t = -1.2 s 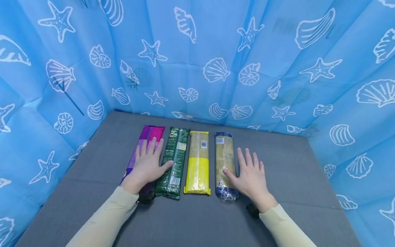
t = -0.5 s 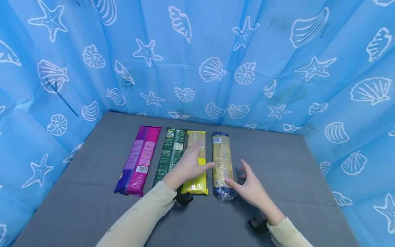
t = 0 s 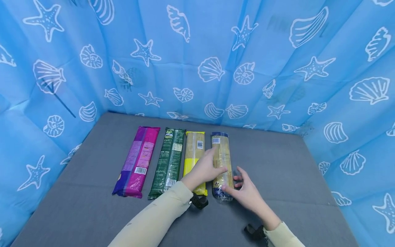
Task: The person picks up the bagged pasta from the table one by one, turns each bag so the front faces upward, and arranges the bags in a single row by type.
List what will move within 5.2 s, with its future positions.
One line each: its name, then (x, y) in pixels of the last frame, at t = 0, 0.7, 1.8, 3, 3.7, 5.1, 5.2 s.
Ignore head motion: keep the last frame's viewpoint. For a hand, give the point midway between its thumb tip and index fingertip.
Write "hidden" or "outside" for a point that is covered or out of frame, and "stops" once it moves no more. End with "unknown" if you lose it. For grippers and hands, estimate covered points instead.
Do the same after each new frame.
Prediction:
clear and blue spaghetti bag: (222, 165) (222, 164) (224, 166) (225, 151) (214, 155) (223, 165) (226, 165)
left hand: (225, 155) (225, 163) (226, 163) (225, 148) (218, 150) (221, 155) (222, 155)
right hand: (235, 175) (230, 180) (230, 178) (237, 168) (227, 177) (237, 174) (241, 173)

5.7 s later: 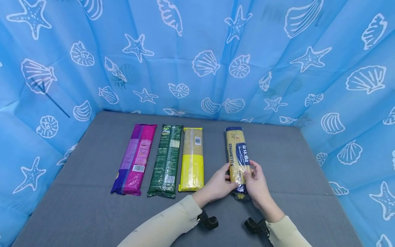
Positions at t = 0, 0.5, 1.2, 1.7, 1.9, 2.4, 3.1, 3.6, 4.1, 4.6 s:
clear and blue spaghetti bag: (238, 160) (240, 162) (244, 151) stops
left hand: (239, 172) (241, 181) (246, 168) (245, 164) (246, 164) (235, 158) (200, 147) (194, 150) (195, 155) (197, 154)
right hand: (252, 166) (251, 172) (255, 160) (255, 156) (255, 156) (255, 150) (222, 156) (209, 164) (203, 170) (203, 169)

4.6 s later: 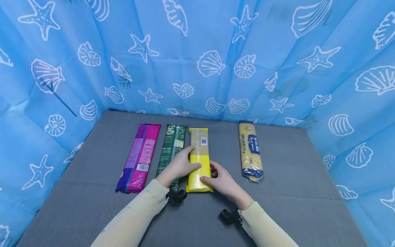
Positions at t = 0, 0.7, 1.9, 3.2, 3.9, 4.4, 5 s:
yellow pasta bag: (199, 159) (203, 161) (200, 147) (200, 155) (209, 156) (224, 152) (230, 155)
left hand: (201, 154) (204, 154) (200, 141) (199, 142) (207, 145) (221, 158) (228, 171)
right hand: (207, 169) (211, 168) (213, 164) (217, 165) (223, 165) (235, 160) (241, 161)

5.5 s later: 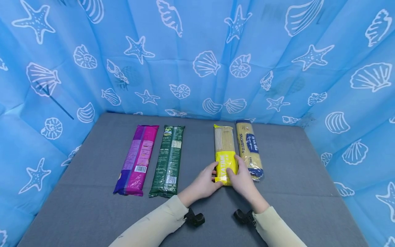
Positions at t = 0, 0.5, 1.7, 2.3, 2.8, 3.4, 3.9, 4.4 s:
yellow pasta bag: (225, 154) (225, 149) (225, 144) stops
left hand: (225, 172) (224, 168) (223, 162) (209, 151) (178, 144) (170, 148) stops
right hand: (235, 162) (233, 159) (232, 153) (224, 148) (198, 157) (179, 171) (178, 172) (180, 167)

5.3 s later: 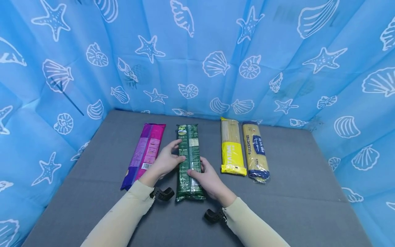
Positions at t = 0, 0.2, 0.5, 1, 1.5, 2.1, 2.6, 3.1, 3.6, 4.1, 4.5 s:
green pasta bag with red front label: (189, 161) (192, 159) (196, 155) (195, 135) (190, 143) (188, 145) (186, 146) (185, 147) (188, 155) (191, 157) (193, 154)
left hand: (187, 147) (189, 147) (192, 144) (193, 132) (189, 133) (186, 138) (184, 137) (184, 136) (184, 139) (188, 141) (191, 141)
right hand: (194, 163) (198, 161) (203, 157) (205, 149) (200, 157) (199, 161) (196, 164) (200, 164) (204, 167) (206, 169) (207, 165)

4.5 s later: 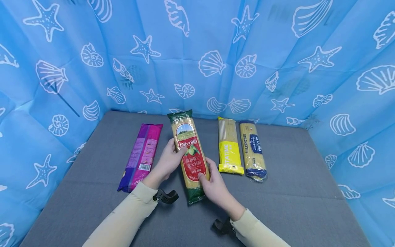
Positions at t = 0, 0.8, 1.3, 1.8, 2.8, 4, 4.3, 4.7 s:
green pasta bag with red front label: (189, 154) (203, 147) stops
left hand: (187, 141) (200, 156) (202, 165) (203, 162) (192, 157) (145, 146) (146, 147) (148, 150)
right hand: (204, 165) (212, 154) (212, 160) (213, 161) (201, 153) (162, 163) (158, 167) (157, 168)

